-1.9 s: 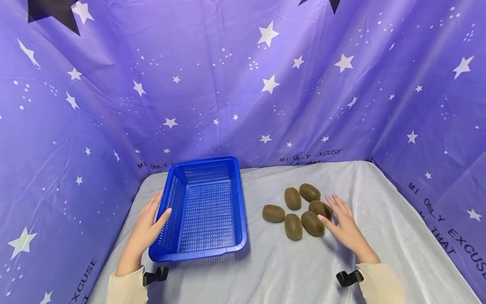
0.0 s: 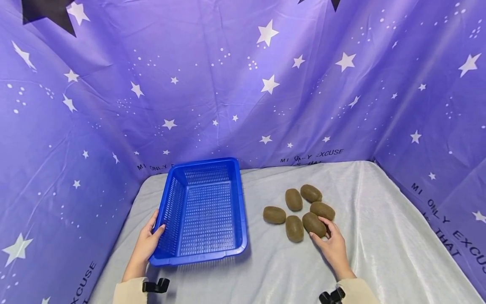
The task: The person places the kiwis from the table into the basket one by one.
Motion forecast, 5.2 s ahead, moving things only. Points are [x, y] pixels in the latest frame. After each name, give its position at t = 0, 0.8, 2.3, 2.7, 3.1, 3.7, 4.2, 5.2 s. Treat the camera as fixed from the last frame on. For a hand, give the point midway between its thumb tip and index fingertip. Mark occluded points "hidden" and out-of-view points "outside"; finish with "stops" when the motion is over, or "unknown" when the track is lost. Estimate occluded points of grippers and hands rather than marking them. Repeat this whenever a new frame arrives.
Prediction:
brown kiwi: [314, 225] [308, 218] [266, 210] [254, 210] [244, 211] [236, 215] [207, 235] [207, 235]
right hand: [320, 227] [315, 220] [270, 211] [257, 211] [247, 212] [240, 215] [241, 217] [280, 220]

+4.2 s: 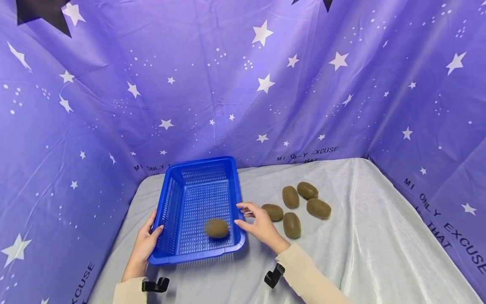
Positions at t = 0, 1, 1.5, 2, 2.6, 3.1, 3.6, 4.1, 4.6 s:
brown kiwi: [292, 225] [292, 225] [292, 225] [291, 224] [291, 224] [291, 224] [290, 221] [285, 216] [277, 212]
right hand: [240, 215] [277, 217] [290, 219] [292, 221] [292, 223] [292, 223] [292, 221] [286, 215] [279, 211]

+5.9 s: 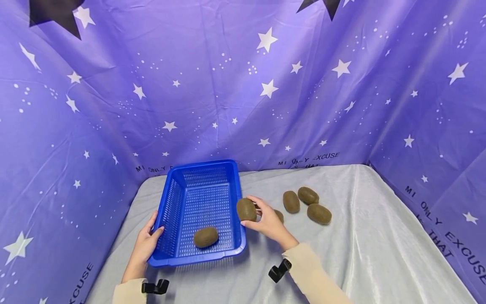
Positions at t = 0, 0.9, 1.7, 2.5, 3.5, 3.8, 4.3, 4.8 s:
brown kiwi: [246, 211] [235, 212] [225, 242] stops
right hand: [247, 210] [235, 212] [245, 212] [270, 212] [277, 214] stops

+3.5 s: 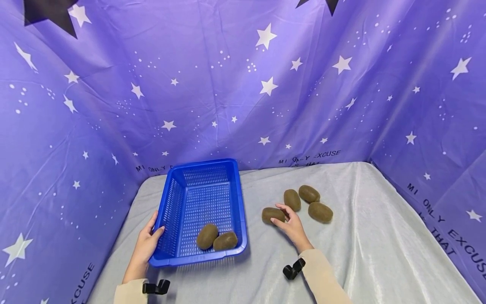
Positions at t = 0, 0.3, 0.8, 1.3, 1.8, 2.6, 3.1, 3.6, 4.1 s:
brown kiwi: [273, 216] [273, 215] [273, 215] [273, 215] [272, 213] [264, 205] [257, 200] [249, 200] [238, 206]
right hand: [278, 213] [278, 214] [277, 216] [277, 216] [277, 214] [269, 207] [262, 202] [254, 202] [241, 206]

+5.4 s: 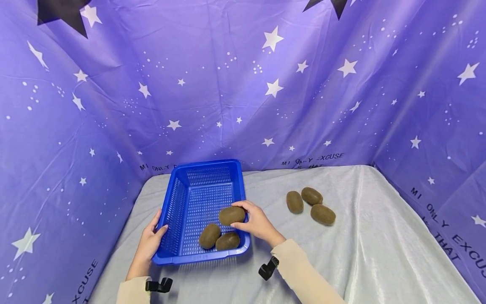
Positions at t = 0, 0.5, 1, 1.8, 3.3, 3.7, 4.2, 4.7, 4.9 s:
brown kiwi: [232, 216] [210, 187] stops
right hand: [234, 216] [243, 216] [256, 215] [284, 218] [331, 212] [336, 213] [330, 213] stops

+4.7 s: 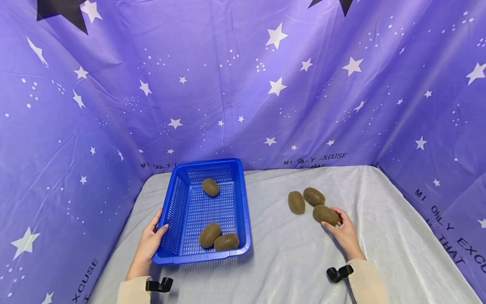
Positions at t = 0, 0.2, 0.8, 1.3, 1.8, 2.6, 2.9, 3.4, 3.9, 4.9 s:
brown kiwi: [325, 215] [325, 215] [323, 218] [312, 214] [297, 213] [276, 208] [267, 207] [253, 207] [243, 210] [229, 216]
right hand: [331, 216] [331, 216] [329, 218] [318, 215] [304, 215] [282, 209] [273, 208] [258, 208] [248, 210] [243, 214]

